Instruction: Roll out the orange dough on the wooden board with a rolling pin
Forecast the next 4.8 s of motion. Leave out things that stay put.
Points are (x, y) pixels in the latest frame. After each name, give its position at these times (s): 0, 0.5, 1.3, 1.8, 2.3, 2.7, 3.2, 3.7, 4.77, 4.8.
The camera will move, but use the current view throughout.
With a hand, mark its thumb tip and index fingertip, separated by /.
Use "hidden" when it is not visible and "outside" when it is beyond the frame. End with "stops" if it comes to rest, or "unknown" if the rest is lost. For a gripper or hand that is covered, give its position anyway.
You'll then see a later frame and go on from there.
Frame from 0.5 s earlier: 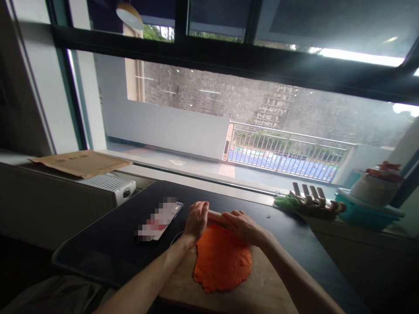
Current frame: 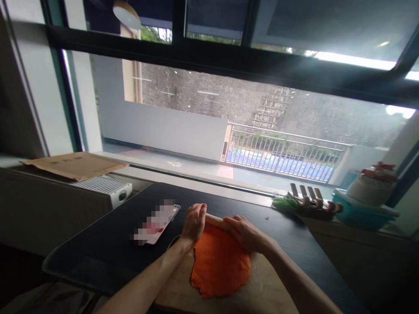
wooden rolling pin: (223, 224) (239, 234) (241, 243) (240, 233) (243, 242) (245, 247) (255, 241) (255, 241) (247, 244) (248, 242)
right hand: (234, 230)/(224, 225) (251, 248)/(241, 235) (254, 258)/(242, 241) (248, 248)/(237, 239) (255, 262)/(243, 243) (260, 263)/(248, 246) (268, 259)/(256, 242) (268, 259)/(255, 240) (255, 257)/(245, 238) (254, 256)/(245, 238)

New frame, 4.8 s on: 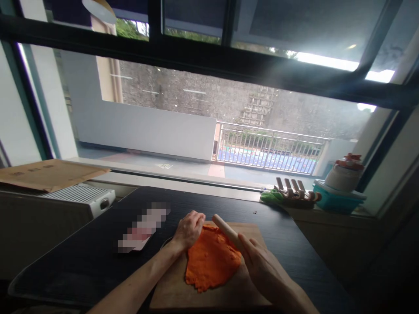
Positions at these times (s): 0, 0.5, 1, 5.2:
wooden rolling pin: (236, 239) (237, 234) hidden (243, 231)
left hand: (203, 216)/(207, 220) (204, 214)/(206, 214) (204, 214)/(207, 213) (202, 206)/(205, 214)

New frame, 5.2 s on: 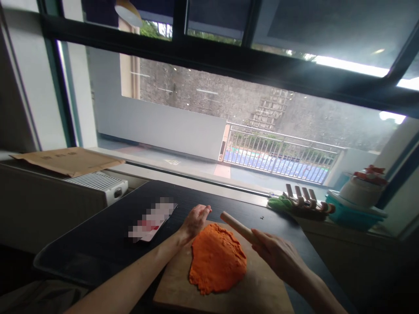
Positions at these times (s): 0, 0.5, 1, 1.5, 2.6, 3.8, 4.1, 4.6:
wooden rolling pin: (249, 235) (223, 219) (225, 222) (222, 217) (220, 220) (223, 222) (223, 222) (232, 234)
left hand: (209, 205)/(211, 213) (201, 221)/(206, 211) (202, 218)/(206, 214) (201, 219)/(205, 216) (199, 222)/(205, 218) (206, 217)/(211, 216) (205, 218)/(210, 217) (215, 218)/(220, 217)
right hand: (254, 246)/(248, 234) (226, 218)/(229, 225) (225, 212)/(228, 219) (221, 208)/(224, 216) (221, 206)/(222, 215) (233, 210)/(234, 222) (233, 211)/(233, 222) (241, 228)/(243, 237)

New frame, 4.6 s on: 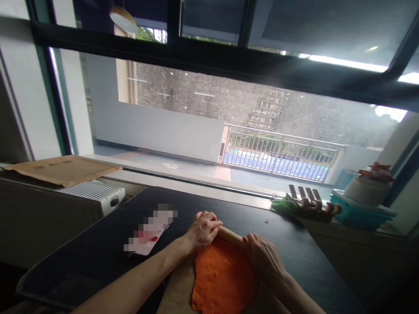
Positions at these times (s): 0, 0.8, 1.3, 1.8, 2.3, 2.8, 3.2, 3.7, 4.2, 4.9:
wooden rolling pin: (237, 241) (256, 242) (250, 242) (254, 242) (253, 241) (250, 224) (217, 207) (217, 211) (220, 209) (225, 210)
left hand: (218, 224)/(223, 223) (207, 228)/(211, 231) (206, 230)/(210, 232) (206, 230)/(210, 233) (206, 230)/(210, 234) (206, 230)/(211, 229) (207, 232)/(214, 234) (208, 231)/(214, 231) stops
right hand: (246, 234)/(248, 244) (275, 238)/(287, 255) (268, 242)/(278, 262) (273, 240)/(287, 260) (271, 234)/(287, 253) (261, 205)/(267, 210) (210, 177)/(215, 187) (204, 190)/(210, 203) (211, 187)/(217, 198) (216, 188)/(223, 199)

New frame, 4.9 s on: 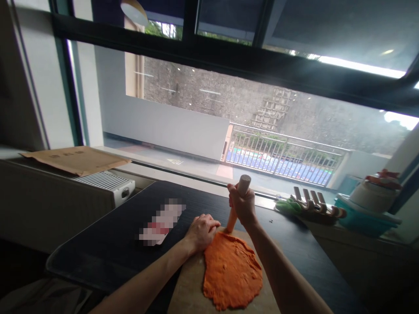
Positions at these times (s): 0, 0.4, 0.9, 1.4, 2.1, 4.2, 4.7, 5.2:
wooden rolling pin: (236, 207) (241, 210) (275, 209) (259, 223) (240, 261) (215, 241) (219, 239) (233, 249)
right hand: (228, 185)/(234, 196) (235, 185)/(241, 194) (262, 198)/(265, 206) (247, 208)/(254, 218) (221, 249)/(232, 260) (201, 228)/(206, 235) (210, 218)/(218, 231) (216, 236)/(225, 246)

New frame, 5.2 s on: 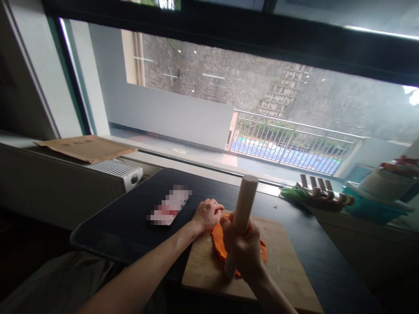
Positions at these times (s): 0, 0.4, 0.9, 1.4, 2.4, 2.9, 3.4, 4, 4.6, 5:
wooden rolling pin: (238, 232) (255, 220) (238, 212) (227, 211) (235, 234) (233, 219) (264, 199) (241, 192) (253, 212) (248, 234)
left hand: (219, 212)/(223, 215) (219, 212)/(223, 214) (218, 212)/(218, 218) (218, 213)/(219, 216) (218, 212)/(223, 214) (219, 213)/(222, 216) (217, 211)/(223, 212) (218, 210)/(223, 211) (217, 187)/(221, 182) (231, 227)/(232, 222)
right hand: (221, 220)/(230, 230) (237, 207)/(244, 218) (220, 205)/(229, 214) (215, 203)/(225, 212) (221, 228)/(232, 236) (221, 212)/(228, 219) (256, 192)/(262, 197) (232, 190)/(238, 192) (245, 217)/(253, 217) (251, 206)/(250, 216)

